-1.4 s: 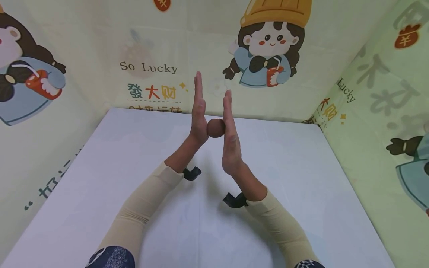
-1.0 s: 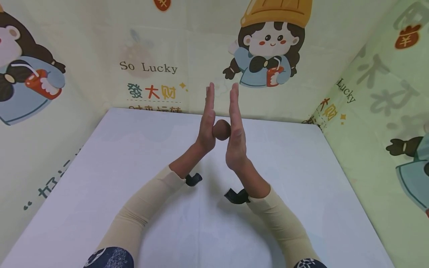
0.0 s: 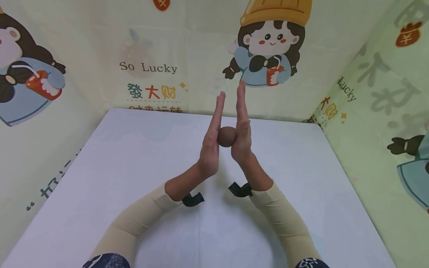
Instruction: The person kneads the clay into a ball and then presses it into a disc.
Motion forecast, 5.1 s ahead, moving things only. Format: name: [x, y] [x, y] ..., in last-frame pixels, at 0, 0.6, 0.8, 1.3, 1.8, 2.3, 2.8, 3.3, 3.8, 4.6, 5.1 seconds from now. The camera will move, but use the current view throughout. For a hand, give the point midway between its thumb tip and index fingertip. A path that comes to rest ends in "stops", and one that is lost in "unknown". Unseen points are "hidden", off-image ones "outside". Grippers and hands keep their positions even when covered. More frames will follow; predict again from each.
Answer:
brown clay ball: [227, 136] [216, 133] [213, 131] [208, 126] [211, 126] [220, 135] [228, 137] [227, 139] [220, 138] [209, 131] [211, 131]
left hand: [217, 111] [200, 91] [193, 83] [187, 77] [198, 87] [212, 105] [220, 115] [219, 115] [209, 104] [190, 84] [196, 89]
right hand: [243, 101] [229, 110] [223, 113] [217, 117] [221, 112] [232, 111] [244, 102] [243, 104] [235, 111] [219, 120] [221, 119]

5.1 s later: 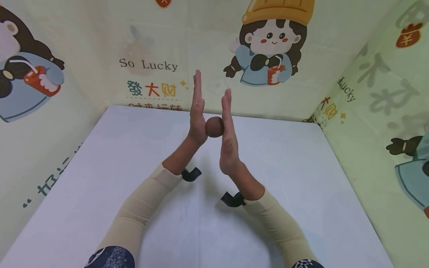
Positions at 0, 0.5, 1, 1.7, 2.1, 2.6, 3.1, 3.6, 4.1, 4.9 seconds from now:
brown clay ball: [214, 127] [222, 130] [230, 134] [226, 134] [218, 130] [214, 129] [218, 130] [223, 134] [227, 134] [219, 134]
left hand: [199, 85] [212, 99] [223, 111] [216, 100] [203, 84] [196, 82] [209, 92] [217, 104] [220, 108] [208, 97]
right hand: [226, 115] [235, 105] unknown

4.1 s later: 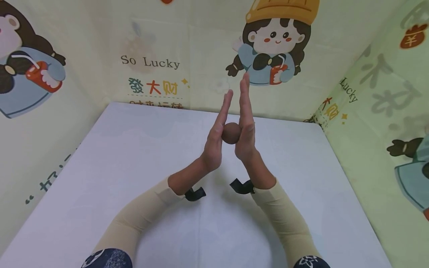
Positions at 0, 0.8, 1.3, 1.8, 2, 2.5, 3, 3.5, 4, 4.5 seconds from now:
brown clay ball: [231, 133] [224, 133] [225, 136] [243, 143] [251, 149] [254, 165] [251, 170] hidden hidden hidden
left hand: [224, 107] [212, 96] [216, 97] [223, 101] [224, 105] [216, 113] [210, 122] [205, 127] [196, 129] [183, 130]
right hand: [247, 98] [235, 111] [230, 115] [242, 124] [247, 132] [250, 153] [247, 158] [242, 156] [240, 157] [236, 159]

